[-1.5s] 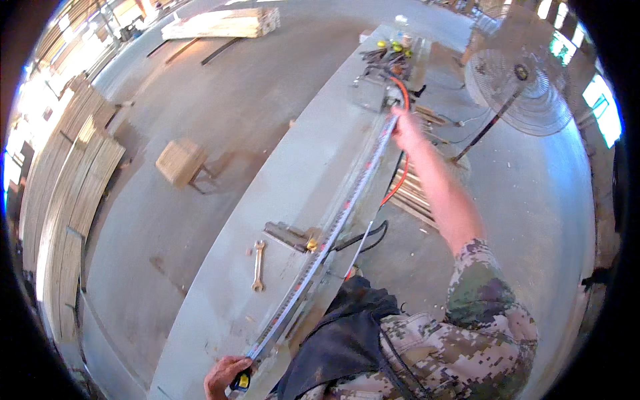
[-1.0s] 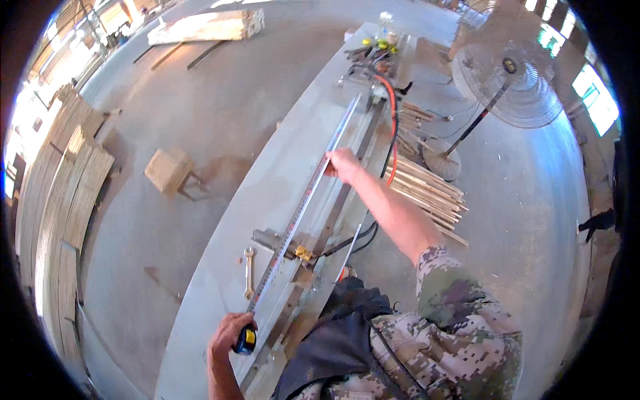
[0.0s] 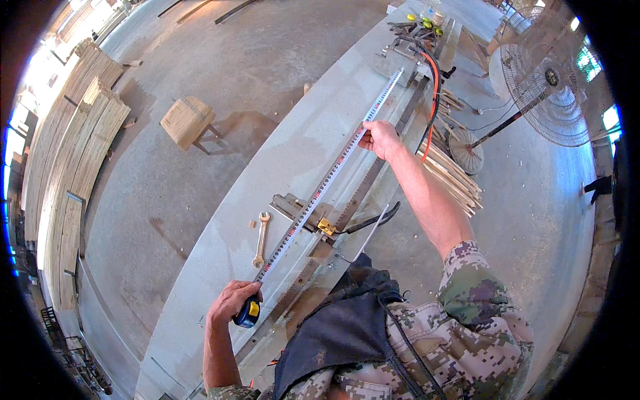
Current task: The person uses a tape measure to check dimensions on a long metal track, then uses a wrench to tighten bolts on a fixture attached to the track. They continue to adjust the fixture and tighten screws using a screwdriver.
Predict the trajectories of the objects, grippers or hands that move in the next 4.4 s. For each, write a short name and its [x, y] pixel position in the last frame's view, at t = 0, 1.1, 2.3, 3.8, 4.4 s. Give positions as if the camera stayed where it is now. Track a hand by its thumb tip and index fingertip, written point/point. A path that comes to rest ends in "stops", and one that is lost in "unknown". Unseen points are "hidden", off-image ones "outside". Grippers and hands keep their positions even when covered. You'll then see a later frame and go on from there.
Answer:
blue and yellow tape measure: [247, 312] [254, 157] [213, 322] stops
long metal hex key: [371, 233] [371, 233] [376, 223] [353, 288] [332, 303]
left hand: [256, 285]/[258, 298] [233, 272]/[238, 274] [205, 304]/[204, 303] [342, 264]/[349, 260] [344, 268]/[349, 262]
right hand: [364, 123]/[359, 126] [241, 227]/[248, 238] [354, 242]/[352, 244] [345, 278]/[345, 273] [339, 295]/[331, 290]

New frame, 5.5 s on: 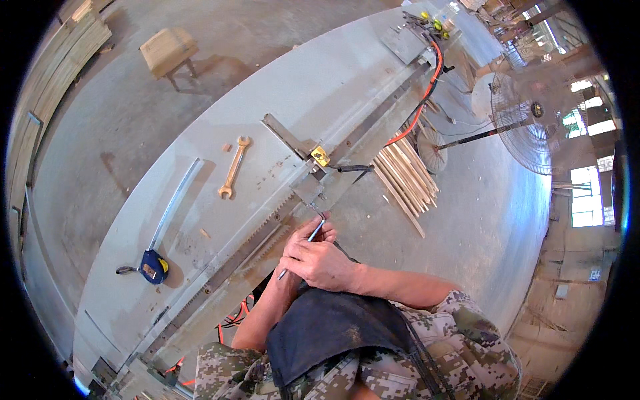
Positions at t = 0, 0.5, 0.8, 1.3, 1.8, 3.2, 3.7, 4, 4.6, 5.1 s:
open-end wrench: [234, 168] [234, 168] [234, 168] [234, 168] [234, 168] [238, 160] [246, 168] [253, 174] [348, 175] [325, 180]
long metal hex key: [304, 246] [306, 244] [324, 249] [328, 239] [343, 225] [228, 282] [199, 238] [196, 246] stops
left hand: [317, 216]/[325, 215] [316, 215]/[327, 213] [321, 220]/[327, 218] [330, 235]/[333, 216] [334, 226]/[324, 231] [204, 276]/[222, 281] [177, 268]/[181, 272] [281, 251]/[284, 244] [311, 202]/[316, 197] [318, 201]/[313, 194]
right hand: [299, 270]/[293, 261] [295, 275]/[293, 267] [314, 262]/[316, 254] [311, 264]/[310, 253] [355, 222]/[344, 211] [249, 189]/[235, 184] [242, 179]/[235, 177] [270, 152]/[260, 149] [368, 164]/[353, 163] [348, 167]/[337, 169]

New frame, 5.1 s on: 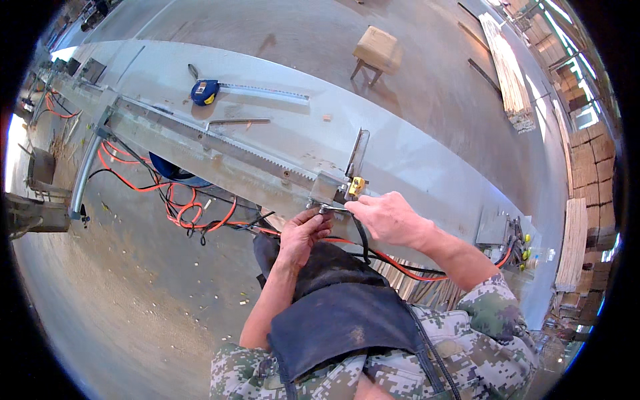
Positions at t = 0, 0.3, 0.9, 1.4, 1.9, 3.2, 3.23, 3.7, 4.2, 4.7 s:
open-end wrench: [342, 209] [330, 207] [354, 232] [327, 205] [357, 221] [350, 214] [348, 213] [330, 206] [349, 215] [343, 211]
right hand: [365, 219]/[358, 210] [353, 219]/[352, 213] [364, 243]/[373, 242] [349, 211]/[352, 207] [368, 236]/[379, 235] [370, 229]/[377, 225] [369, 227]/[374, 222] [355, 219]/[357, 211] [370, 227]/[376, 223] [360, 222]/[367, 219]

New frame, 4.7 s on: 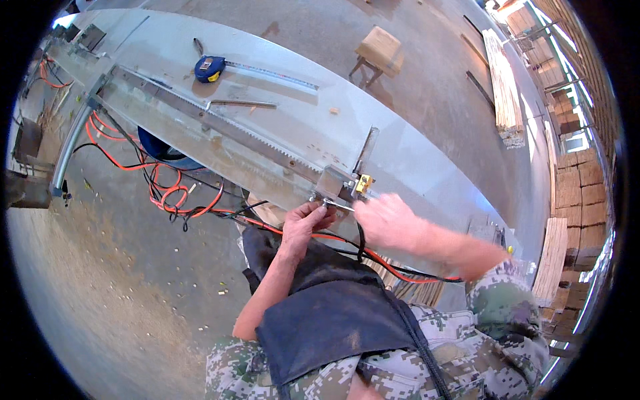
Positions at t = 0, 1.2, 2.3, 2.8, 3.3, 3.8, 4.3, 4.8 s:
open-end wrench: [345, 208] [351, 213] [345, 209] [320, 193] [316, 194] [351, 201] [328, 190] [312, 187]
left hand: [323, 207]/[330, 206] [323, 207]/[329, 206] [313, 203]/[318, 200] [313, 198]/[320, 199] [312, 199]/[318, 199] [312, 193]/[318, 199] [317, 199]/[318, 202] [316, 200]/[322, 200]
right hand: [363, 221]/[370, 218] [365, 226]/[374, 225] [362, 223]/[374, 224] [332, 182]/[335, 179] [332, 189]/[334, 184] [373, 215]/[382, 213] [350, 192]/[356, 190] [312, 175]/[315, 176]

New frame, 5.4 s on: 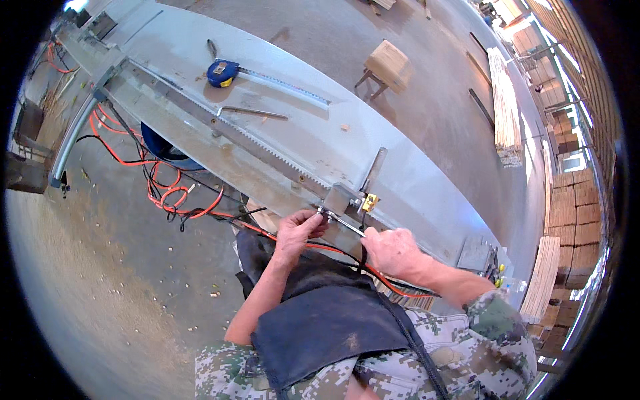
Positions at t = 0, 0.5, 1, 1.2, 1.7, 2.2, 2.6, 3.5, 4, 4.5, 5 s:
open-end wrench: [350, 227] [327, 215] [338, 218] [349, 227] [326, 211] [342, 219] [344, 214] [354, 223] [338, 216] [320, 208] [340, 212]
right hand: [364, 242]/[374, 243] [343, 202]/[344, 194] [359, 232]/[362, 228] [367, 243]/[372, 241] [336, 208]/[335, 200] [362, 237]/[366, 235] [366, 231]/[372, 227] [372, 240]/[376, 236] [335, 203]/[337, 199] [344, 223]/[348, 219] [363, 228]/[366, 223]

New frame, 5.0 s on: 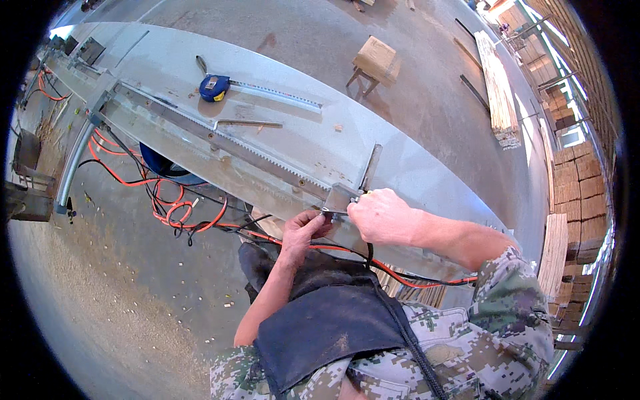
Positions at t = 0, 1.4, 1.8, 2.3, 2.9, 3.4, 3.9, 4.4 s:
open-end wrench: [340, 212] [311, 231] [331, 212] [407, 174] [406, 187] [402, 189] [396, 193] [396, 193]
long metal hex key: [248, 123] [248, 123] [248, 123] [248, 123] [248, 123] [248, 123] [248, 123] [241, 134]
left hand: [319, 216]/[324, 215] [281, 247]/[278, 236] [277, 249]/[280, 245] [278, 240]/[279, 238] [259, 244]/[262, 241] [188, 246]/[194, 244] [151, 241]/[157, 240] [114, 187]/[119, 185]
right hand: [365, 225]/[367, 220] [315, 239]/[318, 240] [330, 241]/[324, 237] [402, 179]/[399, 177] [389, 185]/[392, 174] [393, 157]/[399, 146] [265, 133]/[267, 118] [267, 140]/[266, 132]

